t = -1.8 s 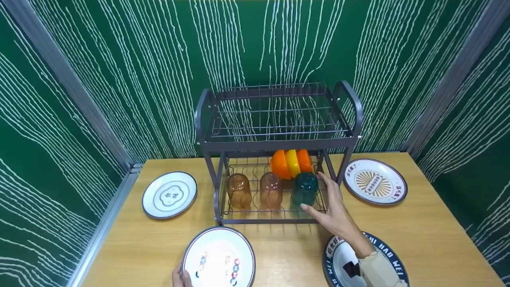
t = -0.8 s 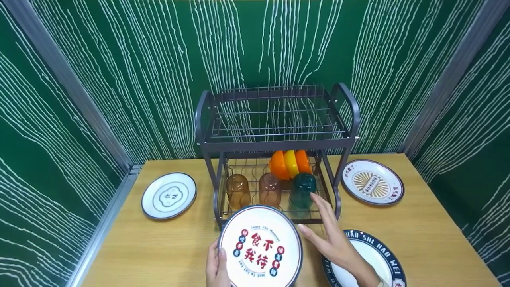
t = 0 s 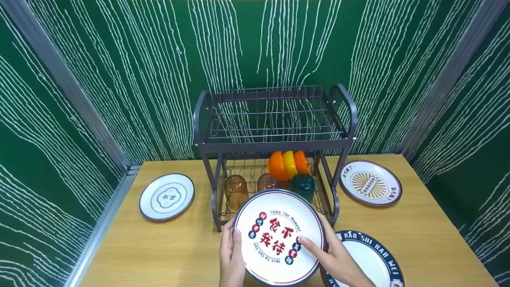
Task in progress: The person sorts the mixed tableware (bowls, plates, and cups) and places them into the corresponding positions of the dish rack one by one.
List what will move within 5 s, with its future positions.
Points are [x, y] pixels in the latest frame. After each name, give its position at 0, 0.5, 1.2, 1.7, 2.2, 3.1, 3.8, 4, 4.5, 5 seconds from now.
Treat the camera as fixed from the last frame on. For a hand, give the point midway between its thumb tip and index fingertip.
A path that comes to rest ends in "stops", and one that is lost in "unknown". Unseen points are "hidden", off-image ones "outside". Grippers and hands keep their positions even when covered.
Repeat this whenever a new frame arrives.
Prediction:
white plate with red Chinese characters: [279, 237] [284, 226] [299, 206] [324, 179] [353, 146] [378, 113] [383, 96] [382, 93] [362, 84] [344, 80]
left hand: [248, 221] [253, 208] [248, 200] [206, 199] [167, 201] [136, 210] [139, 215] [143, 213] [152, 208] [144, 202]
right hand: [317, 219] [324, 211] [342, 195] [371, 175] [402, 150] [427, 123] [429, 107] [426, 103] [403, 92] [377, 83]

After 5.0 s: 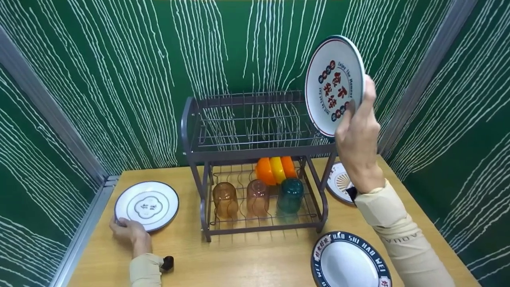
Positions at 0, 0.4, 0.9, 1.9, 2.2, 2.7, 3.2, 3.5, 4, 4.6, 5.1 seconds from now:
white plate with red Chinese characters: [335, 86] [326, 81] [319, 84] [325, 88] [336, 86] stops
white plate with flower outline: [147, 207] [142, 209] [136, 207] [135, 217] [140, 217] [156, 214] [191, 214] [218, 217] [252, 219] [268, 218] [275, 206]
left hand: [125, 216] [120, 219] [111, 220] [105, 231] [109, 229] [121, 222] [155, 212] [180, 205] [215, 199] [234, 192] [235, 187]
right hand: [365, 89] [351, 84] [340, 84] [338, 80] [340, 86] [342, 116] [330, 154] [312, 178] [294, 195] [305, 204] [313, 195]

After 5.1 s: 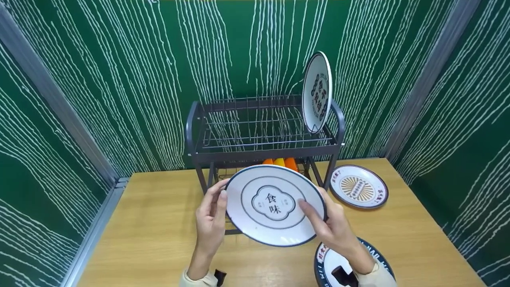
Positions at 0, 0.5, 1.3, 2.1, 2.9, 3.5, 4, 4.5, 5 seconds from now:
white plate with flower outline: [274, 205] [290, 180] [319, 135] [345, 105] [334, 90] [322, 82] [312, 87] [304, 92] [305, 90]
left hand: [237, 187] [220, 182] [206, 178] [219, 181] stops
right hand: [312, 195] [328, 175] [359, 136] [382, 115] [364, 100] [347, 91] [335, 91] [327, 88] [326, 84]

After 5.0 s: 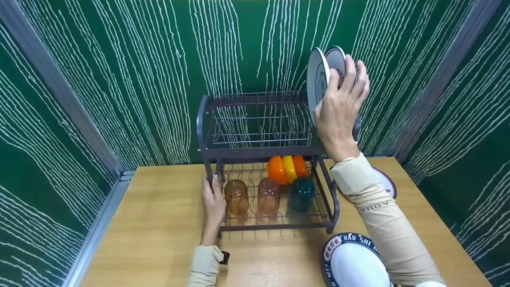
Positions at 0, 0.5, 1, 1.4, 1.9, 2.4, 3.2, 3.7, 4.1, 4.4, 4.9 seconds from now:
right hand: [342, 80] [344, 70] [335, 76] [338, 87] [359, 115] [380, 152] [400, 216] [397, 249] [393, 258] [395, 258] [397, 253]

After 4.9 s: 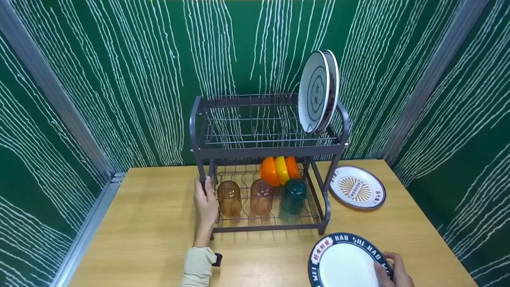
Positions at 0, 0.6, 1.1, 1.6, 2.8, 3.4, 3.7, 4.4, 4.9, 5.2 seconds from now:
plate with dark teal lettered rim: [351, 269] [348, 273] [341, 268] [337, 264] [319, 246] [323, 239] [333, 235] [336, 221] [323, 203] [312, 185]
left hand: [220, 179] [220, 178] [236, 195] [277, 219] [331, 279] [331, 274] [331, 265] [327, 247] [310, 226] [302, 210]
right hand: [386, 253] [385, 254] [380, 246] [373, 240] [351, 211] [349, 201] [354, 193] [356, 178] [346, 169] [339, 168]

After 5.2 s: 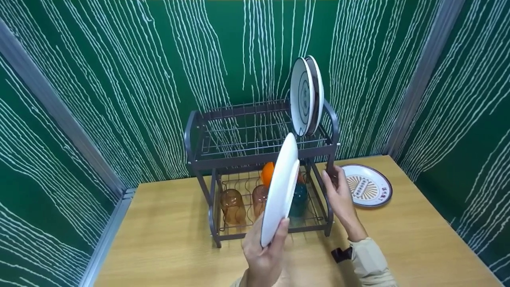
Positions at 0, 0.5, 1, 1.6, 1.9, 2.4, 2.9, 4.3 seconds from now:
plate with dark teal lettered rim: [280, 190] [276, 155] [277, 121] [282, 107] [282, 104] [287, 95] [296, 90] [298, 91]
left hand: [292, 213] [289, 180] [290, 142] [296, 121] [297, 114] [307, 107] [317, 98] [320, 82]
right hand: [336, 168] [332, 171] [331, 170] [331, 170] [331, 170] [331, 169] [341, 169] [402, 193]

